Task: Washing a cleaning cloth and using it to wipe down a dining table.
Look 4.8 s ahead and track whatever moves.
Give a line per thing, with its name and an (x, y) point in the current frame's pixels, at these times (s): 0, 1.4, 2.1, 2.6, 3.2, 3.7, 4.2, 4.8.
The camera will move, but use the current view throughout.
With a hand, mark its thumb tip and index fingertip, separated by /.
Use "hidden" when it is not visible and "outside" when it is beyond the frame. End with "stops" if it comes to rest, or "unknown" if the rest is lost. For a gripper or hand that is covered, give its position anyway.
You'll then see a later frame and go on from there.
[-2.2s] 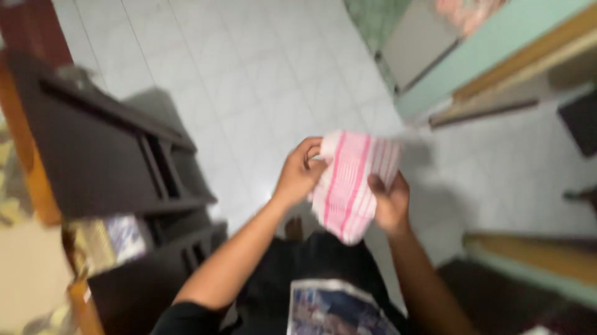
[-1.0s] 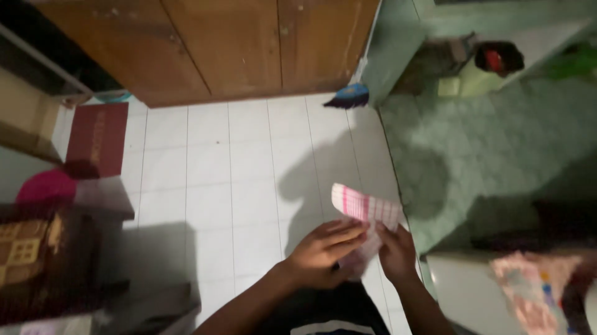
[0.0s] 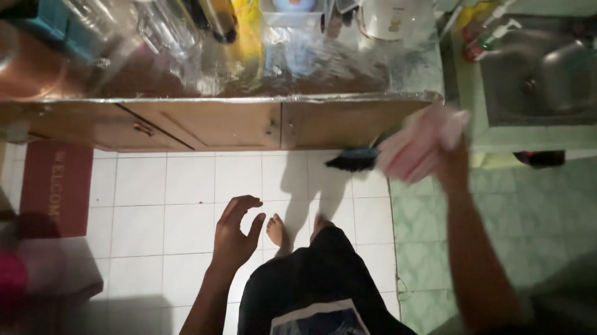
pink checked cloth: (418, 144) (195, 127) (104, 77) (191, 197) (215, 264) outside outside (500, 309)
left hand: (264, 215)/(260, 204) (67, 215)/(65, 209) outside outside (168, 285)/(192, 249) outside outside (462, 285)/(505, 258)
right hand: (433, 144)/(435, 135) (208, 111)/(213, 102) (117, 76)/(103, 75) (186, 195)/(190, 192) (228, 282)/(229, 260) outside outside outside

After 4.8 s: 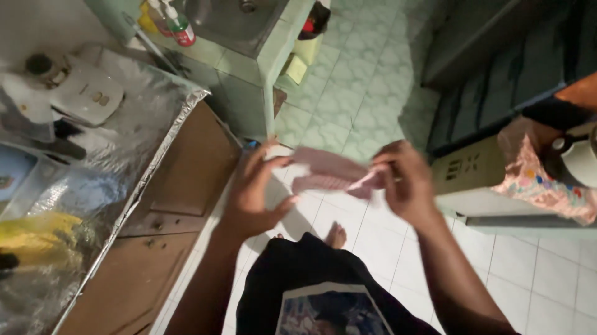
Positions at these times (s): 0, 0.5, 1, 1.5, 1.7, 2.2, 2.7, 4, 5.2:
pink checked cloth: (334, 174) (408, 166) (370, 143) (350, 139) (345, 154) (339, 177) (356, 126) (383, 143) (377, 149)
left hand: (299, 195)/(288, 155) (334, 177)/(331, 167) (273, 150)/(272, 141) (232, 165)/(223, 155) (213, 193)/(214, 178) (214, 147)/(218, 148) (357, 157)/(357, 143) (303, 151)/(305, 145) (354, 167)/(339, 145)
right hand: (380, 162)/(379, 161) (507, 92)/(506, 100) (467, 120)/(470, 102) (468, 115)/(471, 109) (491, 118)/(493, 115) (439, 106)/(439, 102) (369, 152)/(363, 144) (473, 129)/(480, 119) (417, 110)/(420, 107)

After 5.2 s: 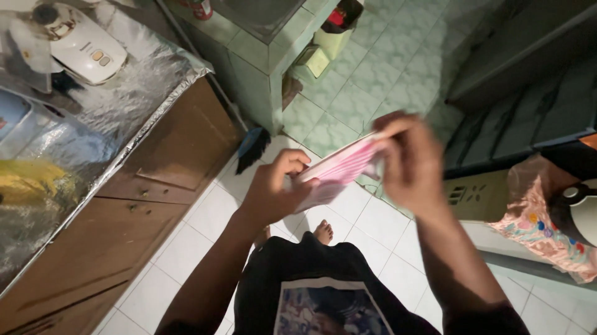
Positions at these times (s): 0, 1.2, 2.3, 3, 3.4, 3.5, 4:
pink checked cloth: (338, 169) (395, 159) (378, 168) (322, 140) (323, 181) (325, 174) (331, 168)
left hand: (316, 183)/(304, 158) (232, 170)/(234, 161) (215, 175)/(216, 162) (326, 165)/(331, 152) (319, 160)/(324, 143) (311, 157)/(316, 140) (254, 144)/(240, 104)
right hand: (384, 137)/(386, 136) (586, 122)/(577, 116) (561, 146)/(580, 138) (346, 171)/(345, 164) (334, 178)/(343, 153) (339, 180)/(348, 157) (405, 153)/(404, 146)

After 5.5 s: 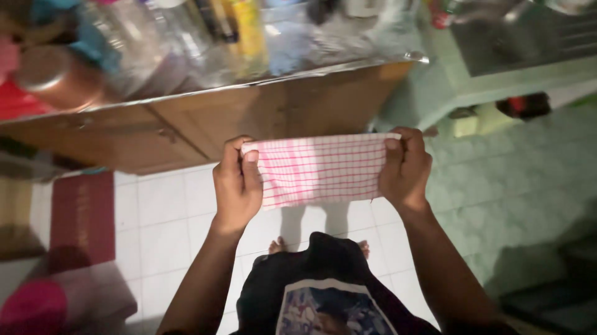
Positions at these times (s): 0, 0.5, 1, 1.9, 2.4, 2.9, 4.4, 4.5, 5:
pink checked cloth: (322, 170) (198, 201) (114, 132) (8, 90) (24, 80) (43, 65) (43, 65) hidden hidden
left hand: (253, 153)/(254, 145) (107, 202)/(120, 201) (79, 130)/(68, 123) outside (0, 89)/outside (17, 97)/(3, 89) (266, 132)/(284, 113) (304, 123)/(327, 118) (415, 98)/(423, 100)
right hand: (395, 140)/(395, 136) (238, 175)/(234, 172) (115, 138)/(109, 127) (13, 88)/(6, 67) outside (48, 58)/(55, 48) (296, 137)/(307, 137) (308, 143)/(324, 130) (451, 161)/(455, 150)

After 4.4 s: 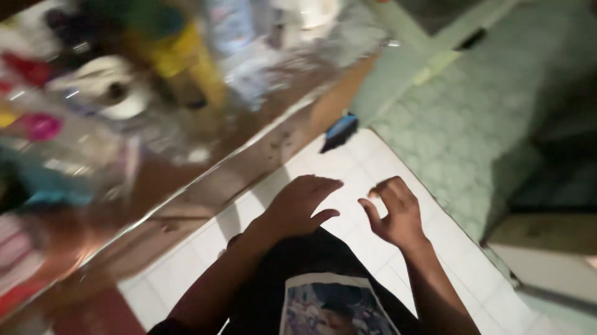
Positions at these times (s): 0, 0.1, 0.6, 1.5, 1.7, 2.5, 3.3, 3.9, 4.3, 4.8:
left hand: (336, 214)/(340, 184) (378, 193)/(387, 171) (430, 98)/(433, 95) outside outside outside outside outside outside outside
right hand: (360, 200)/(371, 195) (382, 205)/(395, 187) (481, 141)/(480, 129) outside outside outside outside outside outside outside

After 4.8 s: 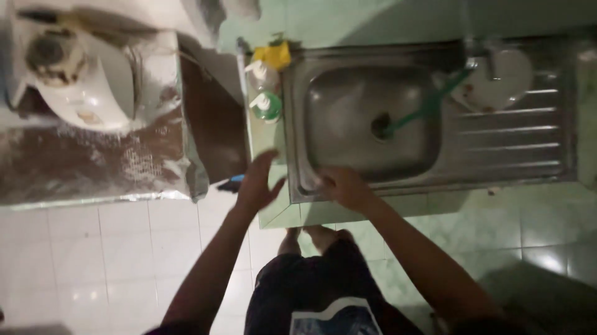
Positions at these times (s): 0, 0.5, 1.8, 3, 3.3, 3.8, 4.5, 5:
round metal sink strainer: (382, 127) (382, 127) (388, 133) hidden hidden (468, 233) (402, 138) (394, 134)
left hand: (284, 178)/(273, 153) (399, 238)/(401, 217) (393, 282)/(389, 270) unknown
right hand: (325, 186)/(323, 183) (377, 233)/(371, 211) (398, 149)/(396, 143) (450, 193)/(447, 194) (440, 199)/(433, 199) (473, 243)/(471, 237) (412, 148)/(409, 144) (408, 151)/(404, 142)

